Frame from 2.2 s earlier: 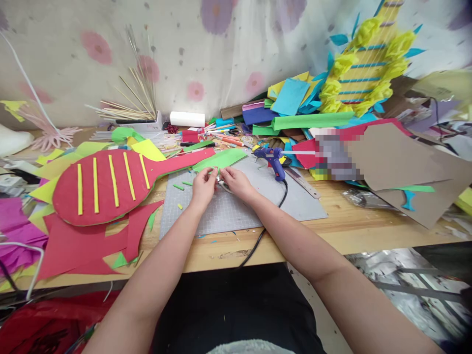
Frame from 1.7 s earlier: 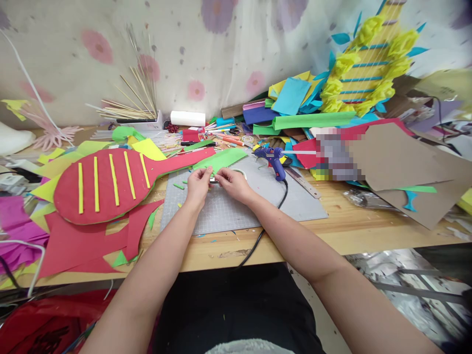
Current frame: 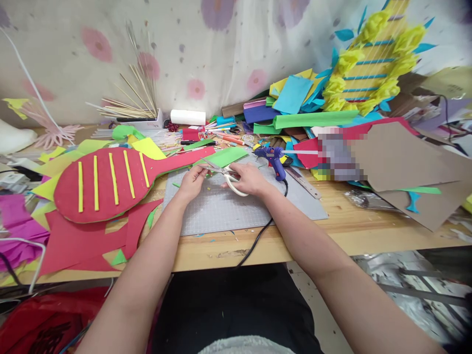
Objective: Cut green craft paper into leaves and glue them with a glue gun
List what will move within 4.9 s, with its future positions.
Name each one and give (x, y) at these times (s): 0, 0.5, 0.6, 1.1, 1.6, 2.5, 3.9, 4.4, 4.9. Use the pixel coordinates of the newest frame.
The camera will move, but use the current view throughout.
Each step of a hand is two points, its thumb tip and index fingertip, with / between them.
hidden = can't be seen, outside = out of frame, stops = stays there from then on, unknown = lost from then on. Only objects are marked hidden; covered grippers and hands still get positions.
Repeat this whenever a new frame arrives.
white-handled scissors: (226, 174) (226, 174) (226, 174) (228, 173) (229, 171) (230, 172) (235, 167) (229, 174) (238, 163)
right hand: (223, 183)/(231, 177) (223, 182)/(233, 179) (225, 180)/(234, 179) (225, 186)/(235, 180) (225, 182)/(233, 178) (226, 183)/(236, 179) (229, 174)/(241, 175) (227, 182)/(236, 179) (231, 169)/(242, 172)

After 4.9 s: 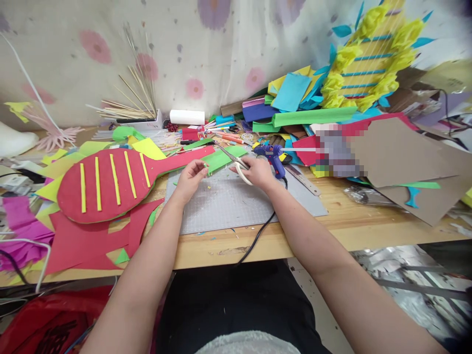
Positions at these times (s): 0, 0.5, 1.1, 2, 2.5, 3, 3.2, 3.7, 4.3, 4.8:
white-handled scissors: (237, 162) (229, 171) (225, 174) (227, 173) (226, 174) (226, 174) (227, 173) (225, 176) (226, 176) (227, 171)
short wooden stick: (205, 165) (204, 167) (205, 171) stops
left hand: (210, 170)/(206, 167) (207, 169)/(206, 167) (208, 171)/(207, 171) (209, 172)/(206, 175) (208, 169)/(205, 176) (208, 169)/(208, 177) (208, 167)/(207, 177) stops
right hand: (231, 167)/(241, 171) (225, 179)/(234, 176) (223, 180)/(233, 177) (224, 181)/(235, 178) (223, 184)/(231, 179) (224, 181)/(235, 179) (223, 182)/(233, 178) (223, 183)/(234, 180) (223, 186)/(232, 181) (224, 180)/(235, 179)

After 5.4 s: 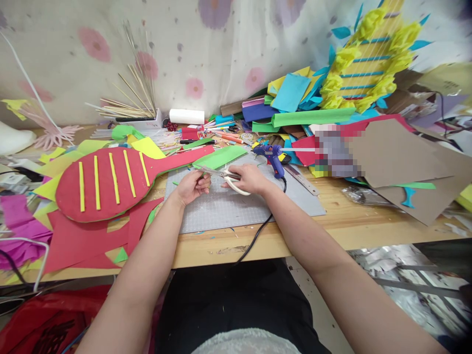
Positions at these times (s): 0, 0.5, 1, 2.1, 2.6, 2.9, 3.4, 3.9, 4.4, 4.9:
white-handled scissors: (226, 175) (229, 169) (227, 173) (233, 164) (237, 164) (237, 166) (240, 168) (236, 174) (234, 182) (233, 185)
short wooden stick: (203, 174) (206, 169) (205, 170) (205, 167) (178, 160) hidden hidden hidden hidden hidden
left hand: (208, 172)/(206, 179) (209, 167)/(205, 172) (210, 170)/(204, 172) (205, 165)/(208, 166) (180, 152)/(176, 160) (180, 157)/(179, 160) (192, 179)/(185, 175) (172, 161)/(170, 163) (191, 154)/(190, 166) (190, 165)/(190, 159)
right hand: (222, 185)/(232, 180) (225, 178)/(233, 175) (223, 184)/(233, 179) (230, 169)/(239, 171) (233, 170)/(243, 170) (232, 172)/(243, 172) (232, 172)/(243, 172) (232, 177)/(238, 172) (242, 182)/(236, 176) (239, 169)/(233, 166)

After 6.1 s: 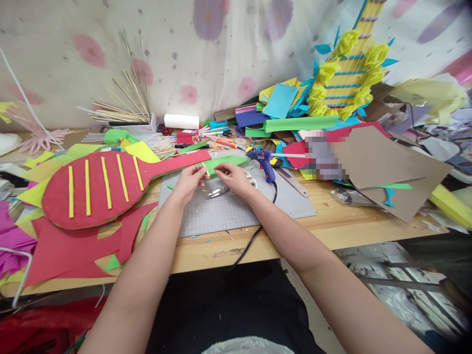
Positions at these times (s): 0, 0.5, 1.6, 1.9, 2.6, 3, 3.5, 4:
blue hot glue gun: (263, 159) (263, 159) (250, 168) (245, 171) (244, 171) (244, 170) (246, 168) (247, 167)
short wooden stick: (206, 170) (210, 175) (212, 177) (213, 177) (213, 177) (214, 178) stops
left hand: (207, 165)/(205, 170) (214, 169)/(211, 172) (214, 174)/(211, 172) (214, 175)/(211, 172) (216, 176)/(213, 173) (217, 176)/(215, 174) (218, 178)/(218, 176) (218, 179)/(218, 177)
right hand: (216, 172)/(213, 171) (214, 179)/(216, 177) (249, 171)/(251, 180) (240, 176)/(247, 185) (239, 178)/(248, 186) (238, 176)/(249, 185) (240, 174)/(250, 182) (241, 173)/(250, 181)

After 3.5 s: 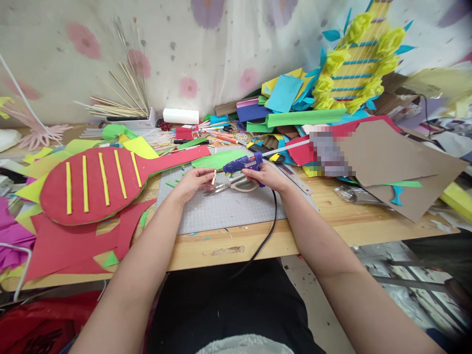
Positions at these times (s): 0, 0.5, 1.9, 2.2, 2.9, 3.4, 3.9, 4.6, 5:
blue hot glue gun: (246, 164) (247, 163) (270, 157) stops
short wooden stick: (214, 177) (214, 178) (207, 165) (208, 166) (221, 162) (217, 167) (207, 164) (204, 163) (202, 164)
left hand: (218, 175)/(218, 173) (218, 176)/(218, 174) (207, 162)/(205, 161) (206, 164)/(209, 161) (194, 163)/(193, 174) (201, 167)/(200, 167) (203, 171)/(206, 162) (207, 165)/(205, 168) (210, 170)/(206, 169)
right hand: (240, 171)/(250, 179) (241, 169)/(250, 178) (242, 178)/(249, 167) (206, 177)/(212, 152) (219, 169)/(226, 153) (215, 175)/(221, 157) (209, 174)/(204, 153) (206, 175)/(198, 160) (203, 174)/(195, 161)

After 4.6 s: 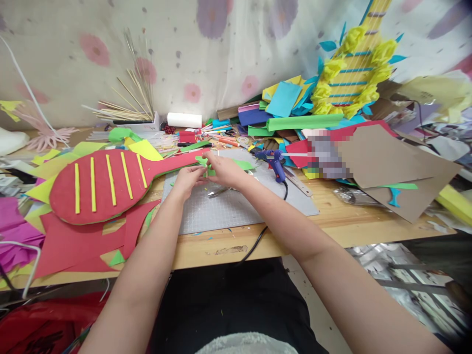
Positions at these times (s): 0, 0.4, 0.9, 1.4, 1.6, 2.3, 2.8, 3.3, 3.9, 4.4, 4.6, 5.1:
long green paper piece: (230, 163) (231, 162) (216, 161) (219, 160) (221, 161) (221, 155) (225, 150) (218, 151) (218, 156) (223, 157) stops
right hand: (210, 177)/(202, 162) (207, 176)/(199, 163) (209, 169)/(214, 171) (206, 169)/(214, 168) (206, 170)/(214, 168) (207, 171)/(215, 169) (212, 173)/(216, 174) (210, 171)/(214, 171) (214, 171)/(221, 169) (215, 173)/(217, 170) stops

